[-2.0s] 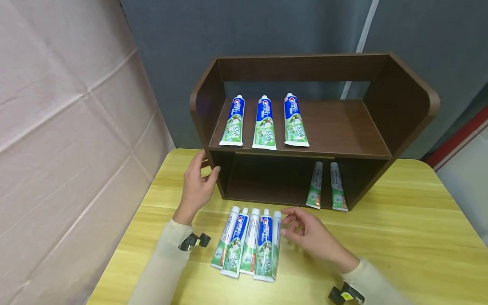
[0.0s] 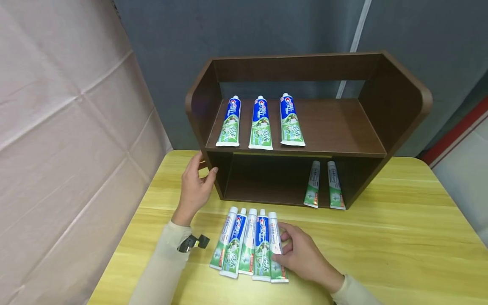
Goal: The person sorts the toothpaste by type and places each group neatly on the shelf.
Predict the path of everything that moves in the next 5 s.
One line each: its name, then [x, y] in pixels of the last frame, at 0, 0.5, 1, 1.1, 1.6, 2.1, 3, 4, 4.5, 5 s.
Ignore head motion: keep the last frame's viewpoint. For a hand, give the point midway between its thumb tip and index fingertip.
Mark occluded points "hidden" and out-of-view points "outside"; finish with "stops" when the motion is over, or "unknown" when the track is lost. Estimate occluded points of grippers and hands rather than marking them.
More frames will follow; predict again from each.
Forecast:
white and green toothpaste tube: [276, 247] [276, 248] [276, 247] [276, 247] [276, 241] [281, 229] [288, 208] [288, 203] [290, 202] [288, 197]
right hand: [275, 244] [274, 244] [273, 251] [273, 250] [276, 248] [282, 234] [290, 211] [290, 212] [291, 217] [292, 212]

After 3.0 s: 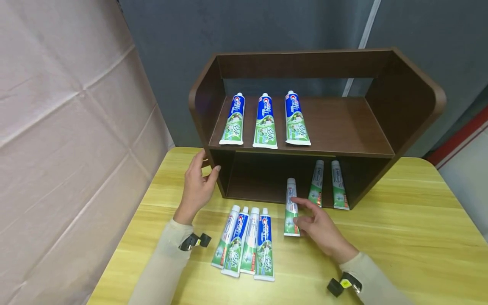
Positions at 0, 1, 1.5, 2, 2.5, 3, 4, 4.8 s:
white and green toothpaste tube: [291, 208] [291, 203] [293, 202] [292, 197] [291, 192] [291, 189] [289, 180] [291, 180]
right hand: [293, 211] [293, 212] [293, 217] [295, 212] [291, 209] [292, 209] [290, 197] [292, 197]

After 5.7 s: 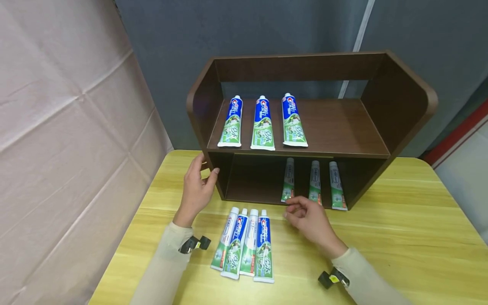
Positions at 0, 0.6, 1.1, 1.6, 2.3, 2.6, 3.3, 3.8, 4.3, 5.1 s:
blue and green Crest toothpaste tube: [264, 247] [264, 247] [264, 247] [263, 247] [265, 250] [265, 249] [271, 247] [278, 246] [288, 240] [308, 210]
right hand: [286, 211] [274, 225] [265, 230] [263, 229] [264, 231] [262, 229] [267, 228] [273, 229] [286, 222] [313, 186]

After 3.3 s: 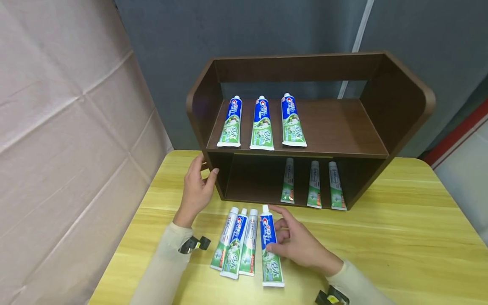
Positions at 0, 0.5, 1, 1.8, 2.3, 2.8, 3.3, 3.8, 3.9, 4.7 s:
blue and green Crest toothpaste tube: [270, 247] [277, 246] [287, 240] [307, 209] [318, 176] [328, 144] [329, 122] [326, 116] [324, 115] [321, 116]
right hand: [266, 228] [273, 229] [285, 222] [312, 186] [324, 155] [335, 122] [336, 101] [331, 94] [329, 93] [326, 95]

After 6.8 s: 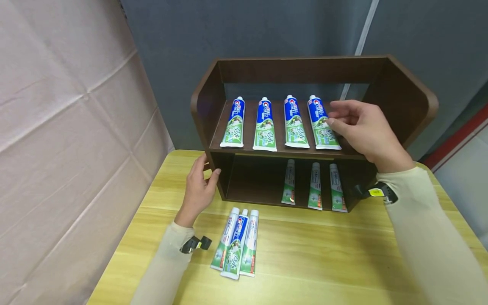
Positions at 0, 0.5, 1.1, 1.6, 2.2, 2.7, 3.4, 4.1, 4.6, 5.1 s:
right hand: [330, 111] [331, 121] [324, 140] [314, 161] [290, 189] [275, 206] [262, 226] [255, 246] [253, 251] [250, 252]

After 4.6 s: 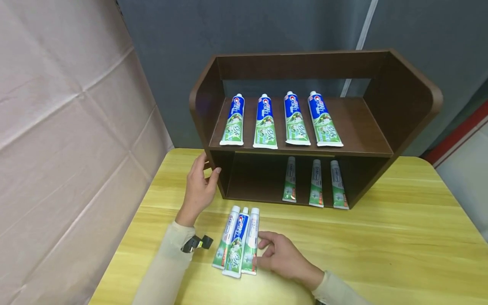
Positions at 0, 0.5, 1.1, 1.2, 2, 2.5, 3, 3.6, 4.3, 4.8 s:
white and green toothpaste tube: [252, 241] [250, 240] [251, 238] [251, 238] [252, 235] [255, 227] [260, 213] [265, 196] [268, 186] [268, 184]
right hand: [254, 249] [251, 250] [253, 249] [253, 251] [254, 254] [257, 250] [262, 234] [267, 215] [270, 201] [271, 198]

